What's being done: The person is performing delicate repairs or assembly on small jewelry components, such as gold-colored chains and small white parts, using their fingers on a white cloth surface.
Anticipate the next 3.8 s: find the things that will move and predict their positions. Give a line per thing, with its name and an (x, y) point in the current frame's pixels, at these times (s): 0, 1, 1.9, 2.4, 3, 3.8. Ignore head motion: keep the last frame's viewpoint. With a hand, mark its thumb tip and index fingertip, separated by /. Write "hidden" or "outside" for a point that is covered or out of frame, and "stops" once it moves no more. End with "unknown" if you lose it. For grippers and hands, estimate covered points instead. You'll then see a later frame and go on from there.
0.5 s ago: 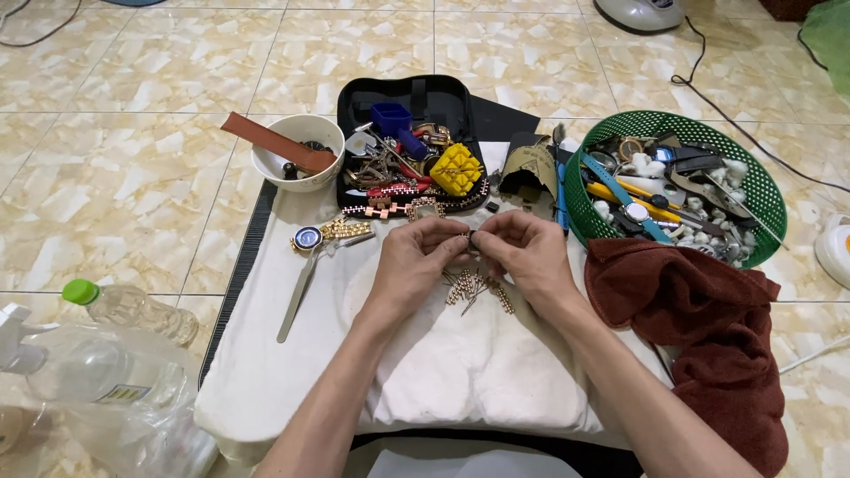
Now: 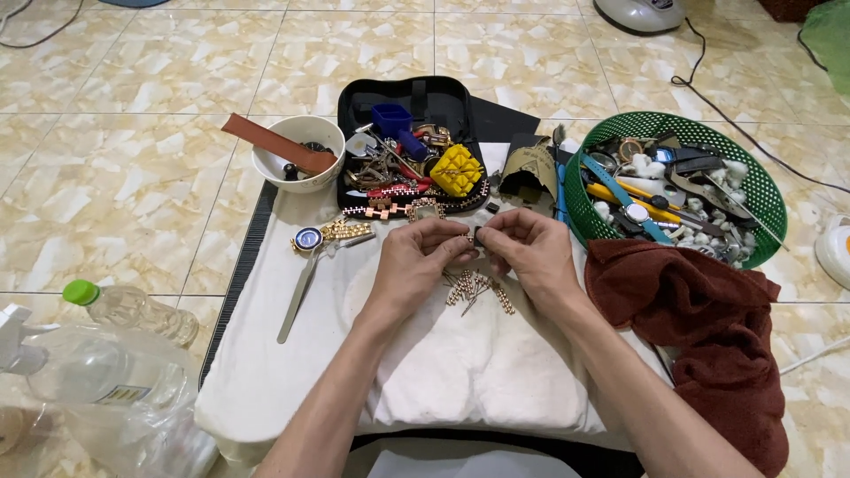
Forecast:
left hand: (466, 240)/(472, 228) (468, 241)/(471, 228) (468, 240)/(473, 228) (465, 241)/(470, 228) (471, 244)/(469, 228) (479, 253)/(472, 233)

